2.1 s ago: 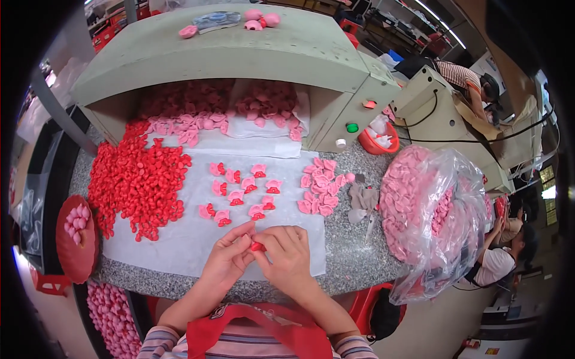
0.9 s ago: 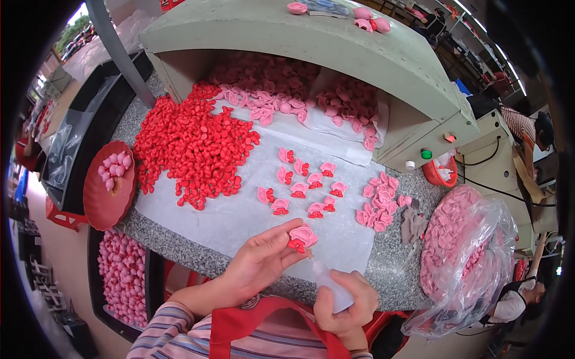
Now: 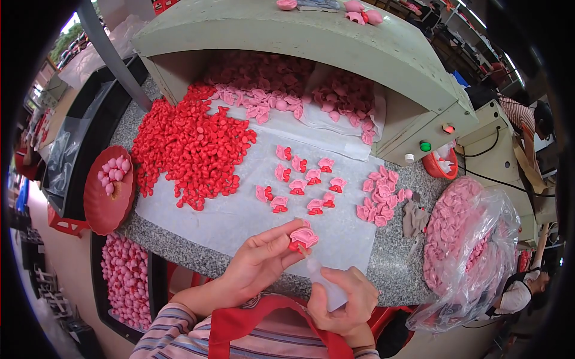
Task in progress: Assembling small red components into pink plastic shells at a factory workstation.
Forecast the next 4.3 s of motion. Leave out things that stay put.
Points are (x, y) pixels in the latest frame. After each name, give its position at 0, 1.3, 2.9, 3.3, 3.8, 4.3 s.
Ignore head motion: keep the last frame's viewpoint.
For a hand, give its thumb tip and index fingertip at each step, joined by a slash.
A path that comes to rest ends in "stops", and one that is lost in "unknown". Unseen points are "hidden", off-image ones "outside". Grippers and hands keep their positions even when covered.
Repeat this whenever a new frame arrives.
small translucent glue bottle: (327, 285) (329, 287) (343, 283) stops
right hand: (317, 281)/(329, 268) (320, 284)/(331, 271) (333, 280)/(346, 268) stops

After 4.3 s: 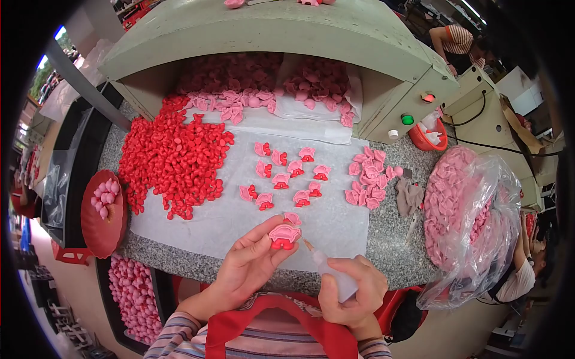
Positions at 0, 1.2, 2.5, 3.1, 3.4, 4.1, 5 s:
pink shell with red component: hidden (284, 237) hidden (281, 210) (287, 214) (281, 209) (280, 213)
small translucent glue bottle: (336, 276) (329, 282) hidden (329, 235) (331, 239) (330, 233) (335, 237)
right hand: (326, 273)/(336, 260) (321, 277)/(330, 265) (351, 241)/(348, 221) (334, 236)/(334, 222) (333, 239)/(334, 223) (335, 234)/(336, 219) (343, 236)/(338, 219)

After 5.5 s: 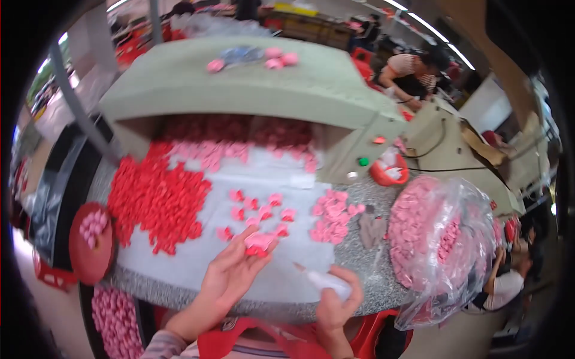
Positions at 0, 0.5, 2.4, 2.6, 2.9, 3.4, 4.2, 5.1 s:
pink shell with red component: (260, 243) (251, 251) (248, 259) (248, 259) (248, 259) (248, 259) (250, 259) hidden
small translucent glue bottle: (327, 283) (292, 301) (285, 306) (284, 306) (284, 305) (285, 307) (285, 306) hidden
left hand: (239, 244)/(254, 228) (234, 251)/(250, 235) (234, 262)/(244, 241) stops
right hand: (322, 290)/(325, 270) (284, 304)/(292, 284) (276, 307)/(282, 290) unknown

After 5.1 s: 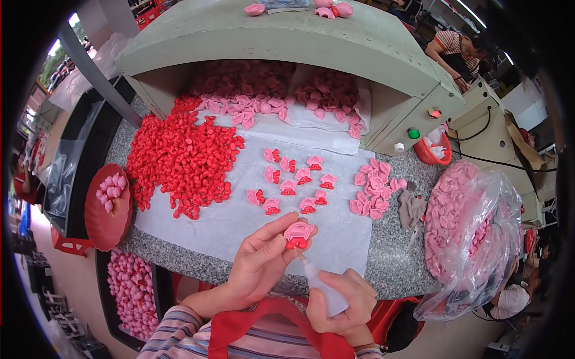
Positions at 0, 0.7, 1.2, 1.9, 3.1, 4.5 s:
small translucent glue bottle: hidden (350, 227) (352, 234) (446, 184) (352, 240) (424, 214)

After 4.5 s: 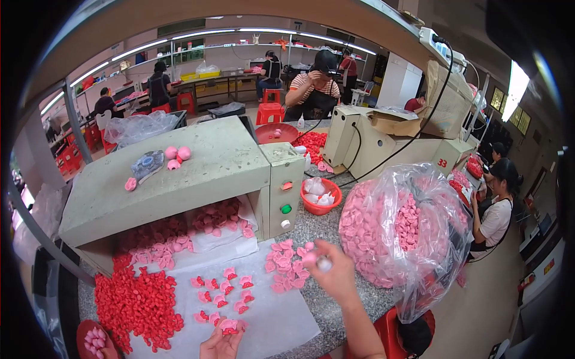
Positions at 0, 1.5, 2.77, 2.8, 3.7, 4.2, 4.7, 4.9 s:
pink shell with red component: (229, 327) (241, 329) (253, 330) (254, 330) (248, 329) stops
small translucent glue bottle: (323, 264) (300, 320) (296, 332) (296, 329) (311, 315) (304, 323) (306, 317) (305, 317)
pink plastic shell half: (309, 259) (270, 322) (266, 330) (267, 329) (294, 317) (291, 322) (283, 324) (284, 324)
left hand: (233, 332)/(233, 324) (227, 332)/(236, 320) (241, 335)/(247, 322) (241, 335)/(247, 322) (233, 333)/(240, 322) (236, 332)/(246, 323) stops
right hand: (307, 263)/(318, 244) (278, 328)/(272, 315) (270, 338)/(268, 321) (272, 338)/(270, 320) (298, 317)/(307, 311) (292, 323)/(303, 317) (298, 320)/(284, 317) (299, 320)/(282, 319)

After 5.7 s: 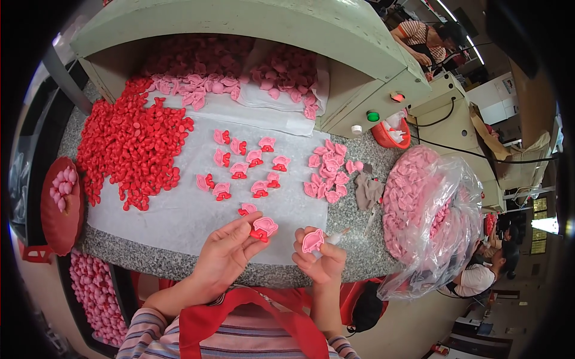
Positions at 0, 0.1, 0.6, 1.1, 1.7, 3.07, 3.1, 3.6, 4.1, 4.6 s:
pink shell with red component: (263, 229) (263, 229) (263, 229) (261, 229) (262, 225) (238, 220) (234, 219) (258, 222) (265, 227) (267, 231)
small translucent glue bottle: (331, 241) (331, 241) (330, 243) (315, 246) (348, 215) (307, 114) (314, 112) (342, 206) (332, 242) (305, 255)
pink plastic shell half: (313, 241) (312, 240) (307, 245) (295, 235) (301, 230) hidden hidden hidden hidden hidden
pink plastic shell half: hidden hidden hidden hidden hidden hidden hidden (333, 197) (320, 230) (277, 235)
right hand: (326, 247)/(304, 228) (327, 247)/(303, 228) (322, 252)/(305, 229) (294, 244)/(295, 230) (338, 208)/(344, 198) (293, 111)/(306, 108) (301, 113)/(314, 110) (330, 202)/(338, 197) (326, 236)/(330, 225) (271, 249)/(282, 227)

